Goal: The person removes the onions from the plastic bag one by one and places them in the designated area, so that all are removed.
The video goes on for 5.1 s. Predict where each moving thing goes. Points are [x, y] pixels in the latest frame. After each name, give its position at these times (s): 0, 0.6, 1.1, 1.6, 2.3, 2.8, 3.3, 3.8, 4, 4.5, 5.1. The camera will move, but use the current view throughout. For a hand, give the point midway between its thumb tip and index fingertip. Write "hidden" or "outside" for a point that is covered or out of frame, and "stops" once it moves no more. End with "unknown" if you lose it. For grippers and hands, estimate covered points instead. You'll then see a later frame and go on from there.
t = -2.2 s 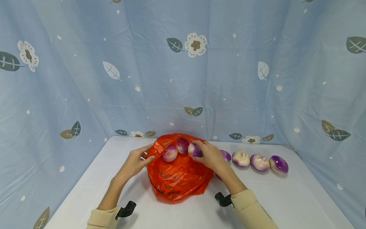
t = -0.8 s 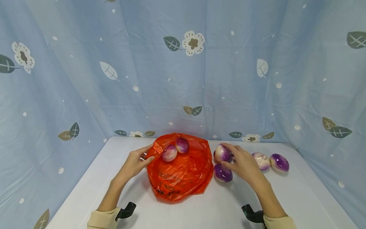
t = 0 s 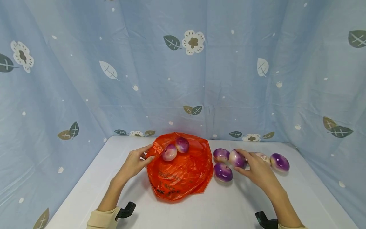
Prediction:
purple and white onion: [237, 158] [240, 166] [242, 169] [242, 171] [240, 172] stops
right hand: [236, 160] [239, 167] [240, 171] [240, 173] [240, 172] [240, 170] [233, 164] [219, 157] [211, 159] [195, 162] [178, 164]

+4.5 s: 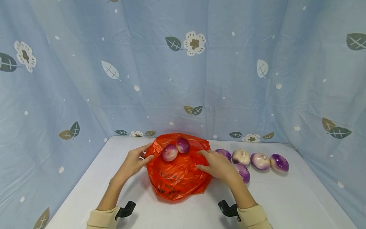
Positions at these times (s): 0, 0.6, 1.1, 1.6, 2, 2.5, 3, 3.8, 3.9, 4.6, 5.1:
pale purple onion: [170, 153] [170, 153] [170, 153] [170, 153] [170, 154] [169, 154] [171, 155] [171, 155] [172, 155] [175, 156] [179, 157]
right hand: [196, 162] [179, 164] [175, 159] [170, 156] [167, 154] [168, 155] [169, 156] [170, 156] [170, 157] [173, 157] [178, 158]

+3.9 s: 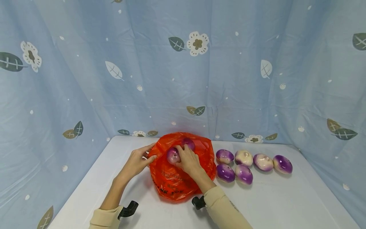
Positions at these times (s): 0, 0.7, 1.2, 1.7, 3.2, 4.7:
pale purple onion: [174, 155] [177, 156] [182, 158] [191, 159] [242, 162] [263, 175]
right hand: [172, 157] [176, 157] [180, 158] [189, 160] [244, 164] [265, 175]

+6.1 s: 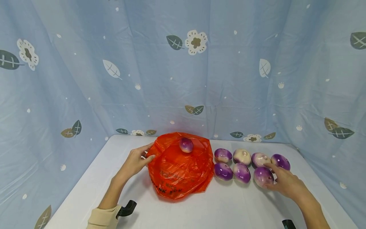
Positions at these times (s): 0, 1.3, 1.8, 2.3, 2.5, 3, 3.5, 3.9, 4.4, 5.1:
right hand: [265, 177] [262, 168] [248, 159] [223, 158] [215, 160] [202, 161] [192, 155] [187, 151] [182, 149] [181, 151]

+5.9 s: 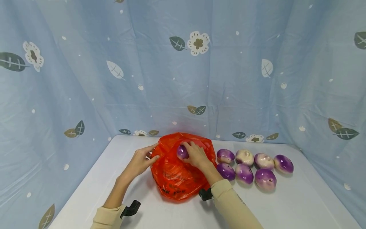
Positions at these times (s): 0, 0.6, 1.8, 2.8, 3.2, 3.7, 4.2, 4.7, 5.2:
deep purple onion: [184, 151] [182, 152] [194, 157] [235, 157] [247, 160] [275, 164] [290, 175] [288, 182] [287, 181]
right hand: [180, 153] [178, 152] [190, 158] [233, 159] [247, 162] [273, 166] [289, 177] [289, 183] [287, 182]

